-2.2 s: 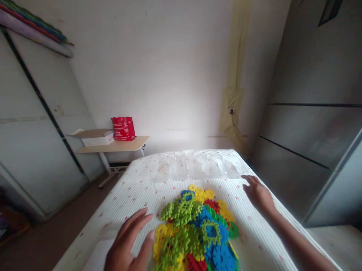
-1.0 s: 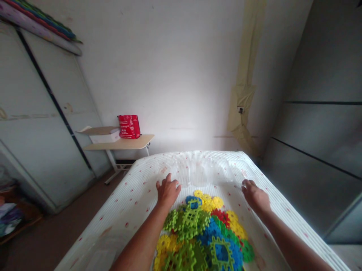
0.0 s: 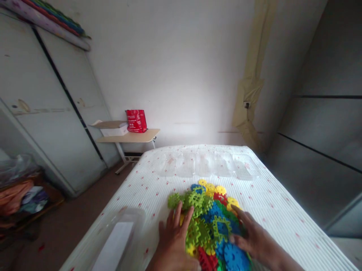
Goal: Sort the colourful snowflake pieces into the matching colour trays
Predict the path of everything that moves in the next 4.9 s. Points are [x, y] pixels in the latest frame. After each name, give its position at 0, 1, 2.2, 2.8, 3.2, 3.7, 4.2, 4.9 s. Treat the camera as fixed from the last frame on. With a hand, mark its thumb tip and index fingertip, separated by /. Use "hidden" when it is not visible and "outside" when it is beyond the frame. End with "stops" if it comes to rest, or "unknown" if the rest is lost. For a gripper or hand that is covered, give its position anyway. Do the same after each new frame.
pile of colourful snowflake pieces: [207, 224] [204, 227] [199, 226] [195, 224] [192, 223] [196, 226] [196, 230] [192, 233]
left hand: [192, 268]/[190, 209] [196, 229]/[184, 197] [197, 211]/[188, 192] [185, 198]/[184, 188] [178, 203]/[184, 199] [177, 191]/[176, 187] [186, 187]/[185, 182] [181, 183]/[181, 190]
right hand: [233, 234]/[231, 205] [208, 206]/[203, 195] [203, 199]/[203, 188] [195, 201]/[195, 188] [198, 225]/[190, 219] [198, 186]/[200, 180] [183, 198]/[184, 181] [192, 221]/[179, 195]

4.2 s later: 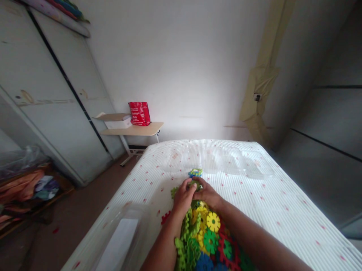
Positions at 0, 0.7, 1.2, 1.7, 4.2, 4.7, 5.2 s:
pile of colourful snowflake pieces: [205, 230] [202, 236] [208, 248] [212, 247] [201, 229] [202, 228] [198, 234]
left hand: [194, 185]/[193, 179] [190, 181]/[189, 189] [187, 250]/[185, 215] outside/[204, 257] [209, 248]/[190, 214] [211, 262]/[187, 211] outside/[175, 232]
right hand: [191, 196]/[191, 179] [203, 224]/[188, 196] outside/[240, 247] unknown

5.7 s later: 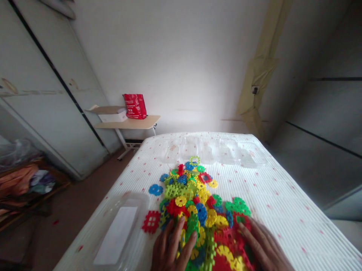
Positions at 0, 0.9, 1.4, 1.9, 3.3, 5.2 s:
pile of colourful snowflake pieces: [201, 218] [199, 211] [201, 216] [198, 218] [197, 219] [203, 226]
left hand: [181, 250]/[195, 235] [202, 234]/[204, 211] [172, 200]/[175, 194] [182, 186]/[176, 180] [177, 187]/[180, 181] [204, 183]/[208, 189]

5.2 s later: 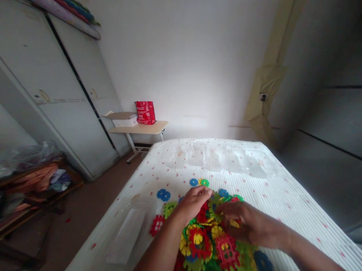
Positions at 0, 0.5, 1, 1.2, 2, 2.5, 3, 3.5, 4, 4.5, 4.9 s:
pile of colourful snowflake pieces: [210, 233] [212, 250] [210, 246] [211, 241] [210, 227] [213, 224] [215, 224] [217, 228] [216, 225] [216, 218] [216, 222]
left hand: [211, 191]/[215, 196] [180, 249]/[187, 233] outside/[189, 258] outside/[195, 242] [224, 229]/[216, 201] [181, 201]/[176, 188] [183, 199]/[177, 189] [190, 203]/[190, 193] [193, 181]/[193, 176] [202, 186]/[202, 177] [206, 193]/[207, 186]
right hand: [229, 231]/[228, 238] outside outside outside [241, 237]/[233, 218] [263, 206]/[257, 195] [265, 204]/[257, 196] [264, 205]/[254, 198] [251, 198]/[242, 189] [224, 196]/[219, 182] [229, 212]/[218, 191]

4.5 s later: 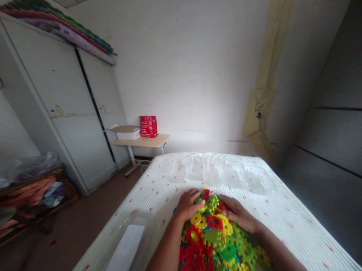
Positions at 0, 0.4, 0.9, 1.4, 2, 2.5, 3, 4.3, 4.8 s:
pile of colourful snowflake pieces: [215, 235] [215, 238] [219, 239] [222, 244] [221, 248] [214, 241] stops
clear plastic tray: [194, 172] [194, 172] [194, 172] [194, 172] [194, 172] [194, 172] [194, 172] [195, 178] [196, 180]
clear plastic tray: [212, 173] [212, 173] [212, 173] [212, 173] [212, 173] [212, 173] [212, 173] [214, 177] [216, 183]
left hand: [202, 202]/[202, 192] [206, 209]/[206, 201] [206, 207]/[208, 195] [214, 199]/[215, 201] [202, 205]/[207, 203] [183, 214]/[186, 211] [188, 216]/[194, 214] [190, 189]/[189, 186] [190, 192]/[189, 182]
right hand: [224, 212]/[219, 198] [228, 229]/[217, 207] [243, 210]/[235, 208] [251, 223]/[240, 215] [252, 231]/[242, 212] unknown

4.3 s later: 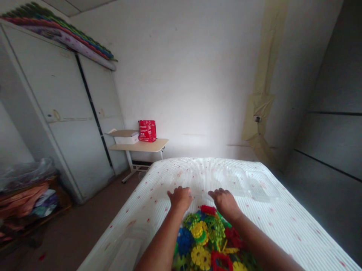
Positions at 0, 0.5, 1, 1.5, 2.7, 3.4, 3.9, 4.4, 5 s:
clear plastic tray: [176, 184] [177, 186] [178, 186] [179, 186] [169, 191] stops
clear plastic tray: [237, 184] [238, 184] [238, 185] [239, 190] [240, 197] stops
clear plastic tray: [261, 187] [261, 187] [261, 187] [263, 187] [266, 203] stops
clear plastic lids with white label: [127, 252] [127, 252] [127, 252] [127, 252] [127, 252] [127, 252] [127, 252] outside [133, 236]
left hand: [190, 197]/[190, 194] [190, 200]/[190, 190] [192, 200]/[190, 192] [192, 199]/[190, 194] [195, 259]/[202, 257] [187, 257]/[195, 253] [174, 267]/[180, 252] outside [131, 263]/[134, 240]
right hand: [216, 198]/[210, 196] [232, 192]/[226, 189] [242, 193]/[236, 193] [247, 205]/[240, 201] [280, 225]/[272, 217] outside/[264, 261] [270, 263]/[263, 255] [268, 265]/[262, 255] [268, 266]/[262, 257]

